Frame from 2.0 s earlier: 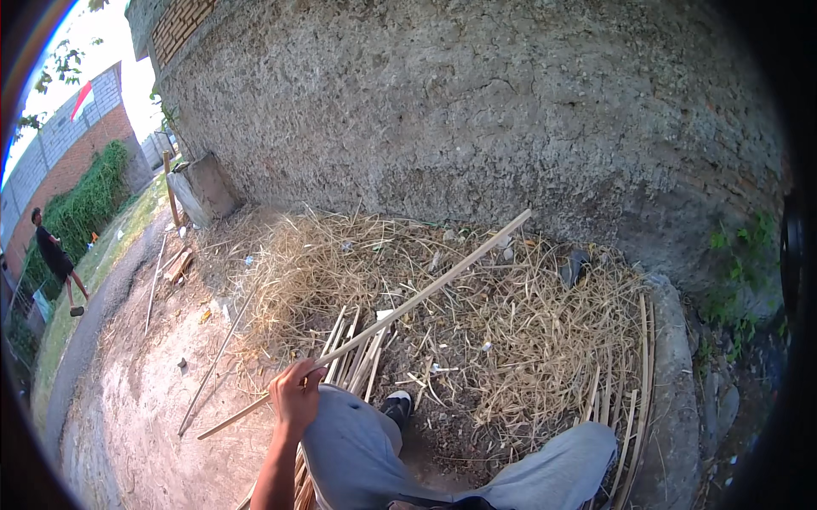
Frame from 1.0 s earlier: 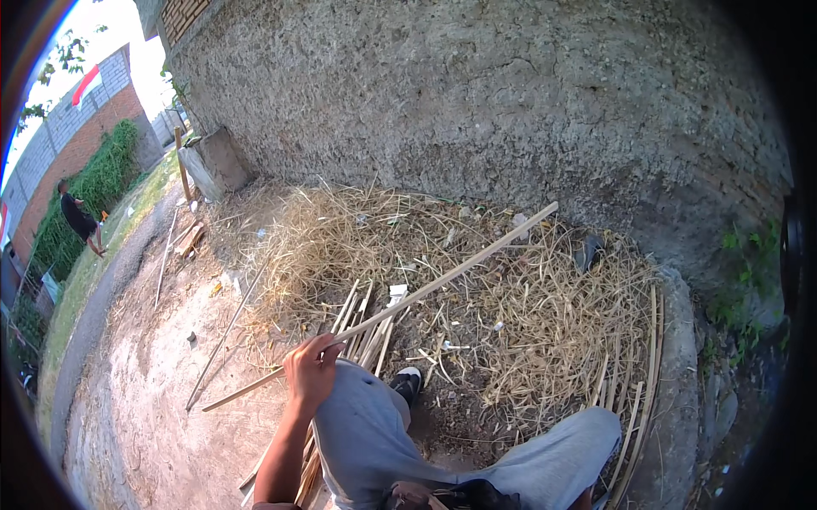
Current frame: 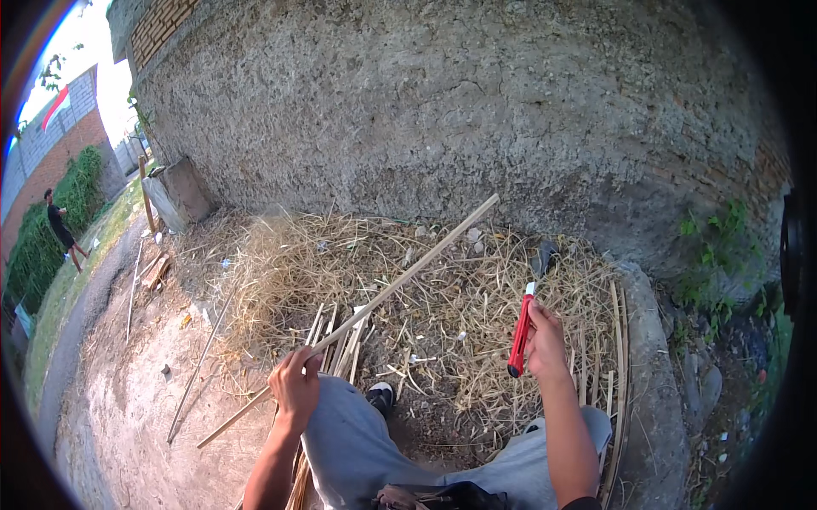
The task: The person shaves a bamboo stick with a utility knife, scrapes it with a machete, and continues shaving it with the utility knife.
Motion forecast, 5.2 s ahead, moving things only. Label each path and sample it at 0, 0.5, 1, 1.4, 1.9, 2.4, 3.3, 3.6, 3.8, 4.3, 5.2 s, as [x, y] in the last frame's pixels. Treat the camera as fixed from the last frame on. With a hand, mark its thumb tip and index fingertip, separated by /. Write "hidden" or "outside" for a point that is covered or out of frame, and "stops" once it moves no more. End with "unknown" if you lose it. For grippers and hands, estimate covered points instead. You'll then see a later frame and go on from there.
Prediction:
long bamboo stick: [354, 320] [426, 346] [473, 344] [478, 351] [454, 349] [462, 341] [458, 351] [454, 366] [443, 383] [420, 403] [395, 430]
red utility knife: [521, 331] [528, 345] [518, 338] [511, 340] [482, 357] [469, 361] [479, 351] [494, 338] [501, 333] [491, 336] [490, 342]
left hand: [316, 358]/[310, 353] [400, 381]/[393, 379] [471, 357]/[461, 365] [471, 368]/[473, 376] [443, 362]/[453, 379] [443, 367]/[448, 382] [441, 381]/[438, 395] [433, 395]/[429, 407] [415, 420]/[410, 427] [378, 451]/[369, 462] [322, 493]/[320, 501]
right hand: [532, 303]/[528, 304] [530, 316]/[519, 313] [499, 329]/[500, 327] [498, 330]/[493, 330] [474, 360]/[479, 344] [469, 368]/[473, 354] [473, 356]/[481, 346] [489, 344]/[495, 334] [495, 337]/[502, 327] [490, 335]/[498, 327] [490, 343]/[492, 342]

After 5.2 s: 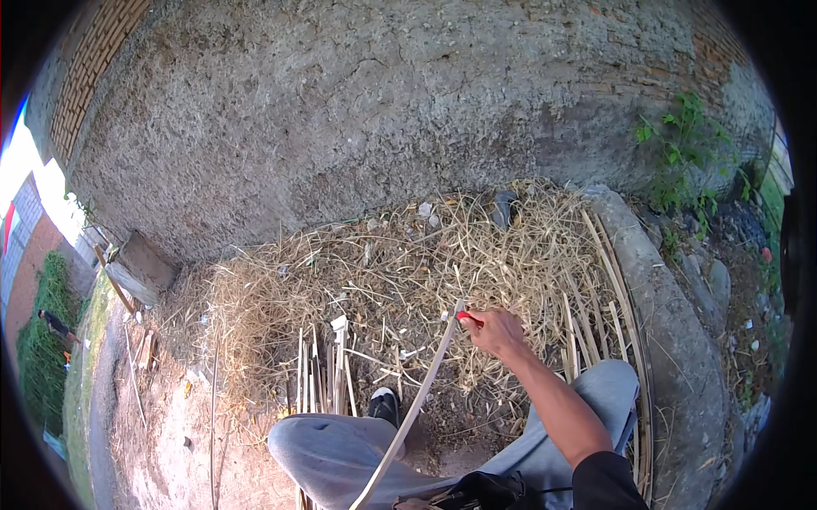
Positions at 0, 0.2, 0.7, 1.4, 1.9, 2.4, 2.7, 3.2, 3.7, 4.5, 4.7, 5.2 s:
long bamboo stick: [400, 437] [410, 435] [384, 414] [433, 337] [422, 352] [409, 365] [410, 378] [407, 401] [417, 414] [414, 431] [368, 424] [323, 329]
red utility knife: [470, 317] [508, 302] [470, 318] [456, 341] [445, 347] [434, 350] [441, 338] [454, 323] [475, 304] [505, 297] [493, 310] [536, 277]
left hand: outside outside [354, 465]/[371, 479] [416, 362]/[431, 373] [409, 381]/[417, 395] [400, 402]/[403, 410] [403, 418]/[404, 424] [389, 454]/[387, 460] [376, 498]/[378, 503] outside outside [274, 394]/[274, 394]
right hand: [469, 319]/[473, 316] [502, 306]/[505, 310] [475, 325]/[479, 323] [453, 347]/[456, 335] [442, 355]/[448, 339] [433, 354]/[440, 341] [438, 341]/[446, 328] [445, 328]/[452, 318] [473, 304]/[474, 301] [495, 303]/[499, 308] [491, 310]/[497, 319] [521, 290]/[528, 279]

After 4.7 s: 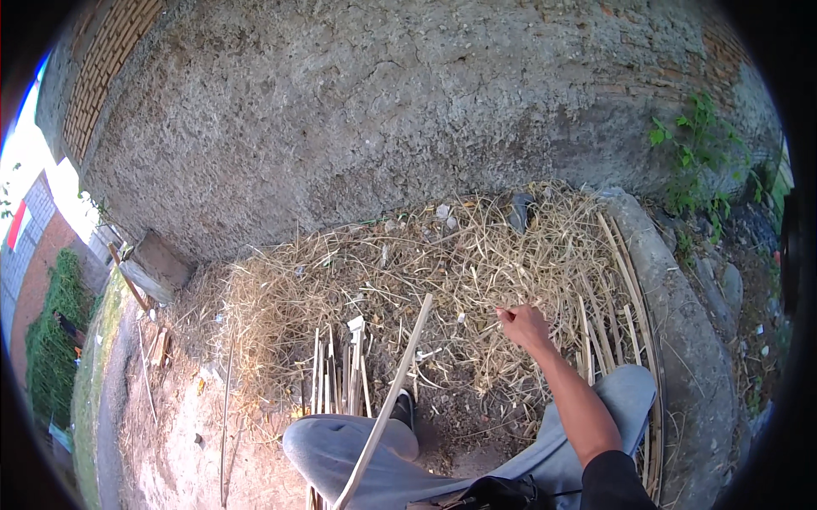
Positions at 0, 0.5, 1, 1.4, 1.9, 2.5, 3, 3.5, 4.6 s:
long bamboo stick: [380, 426] [338, 331] [366, 324] [383, 351] [385, 346] [436, 375] [431, 375] [423, 375] [415, 367]
red utility knife: [506, 314] [548, 280] [582, 275] [561, 299] [571, 331] [553, 338] [568, 348] [554, 346] [383, 364]
left hand: outside [289, 394]/[289, 395] [326, 354]/[328, 350] [324, 418]/[331, 420] [346, 416]/[357, 419] [399, 442]/[401, 438] [398, 441]/[397, 440] [404, 428]/[405, 430] [398, 424]/[400, 426]
right hand: [503, 314]/[509, 322] [533, 293]/[540, 283] [570, 252]/[567, 260] [544, 286]/[543, 290] [550, 324]/[549, 330] [536, 332]/[536, 334] [561, 339]/[558, 327] [548, 340]/[552, 332] outside/[410, 323]

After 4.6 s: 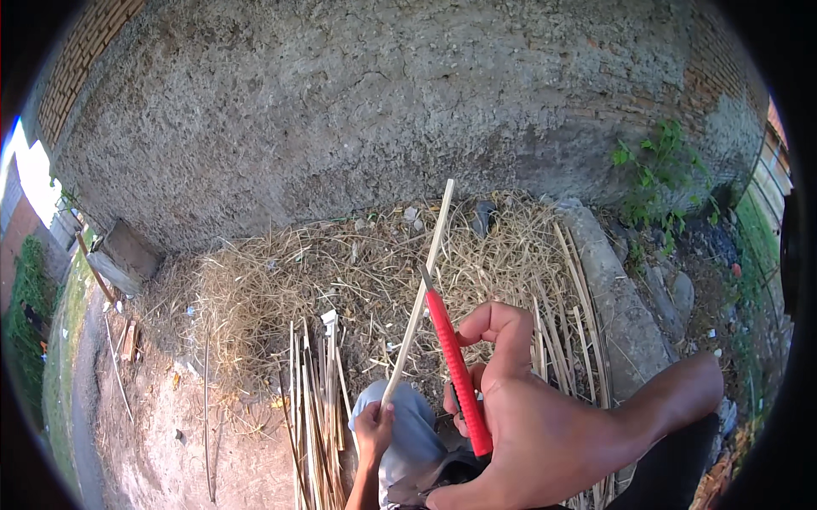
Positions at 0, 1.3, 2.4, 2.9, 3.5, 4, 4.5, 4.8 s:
long bamboo stick: [402, 357] [424, 362] [442, 326] [451, 331] [446, 327] [432, 342] stops
red utility knife: [454, 363] [451, 360] [457, 335] [464, 341] [466, 337] [456, 333] [449, 328] [456, 310]
left hand: [390, 405]/[390, 407] [423, 392]/[422, 402] [437, 352]/[434, 355] [443, 359]/[435, 358] [439, 359]/[430, 362] [434, 358]/[427, 362] stops
right hand: [426, 487]/[461, 340] [452, 365]/[459, 356] [466, 336]/[470, 335] [466, 342]/[468, 336] [463, 338]/[467, 336] [459, 330]/[459, 333] [453, 327]/[454, 327] [460, 309]/[461, 312]

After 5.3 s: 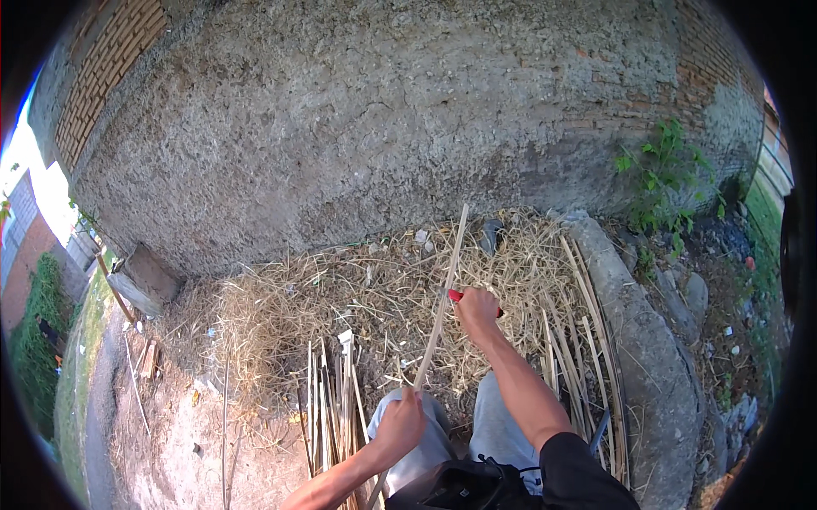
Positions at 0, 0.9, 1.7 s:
long bamboo stick: [424, 365] [411, 404] [383, 387]
red utility knife: [465, 298] [474, 279] [471, 312]
left hand: [419, 396]/[412, 398] [379, 479]/[377, 481] [362, 439]/[374, 451]
right hand: [464, 299]/[465, 302] [474, 279]/[477, 279] [467, 325]/[472, 323]

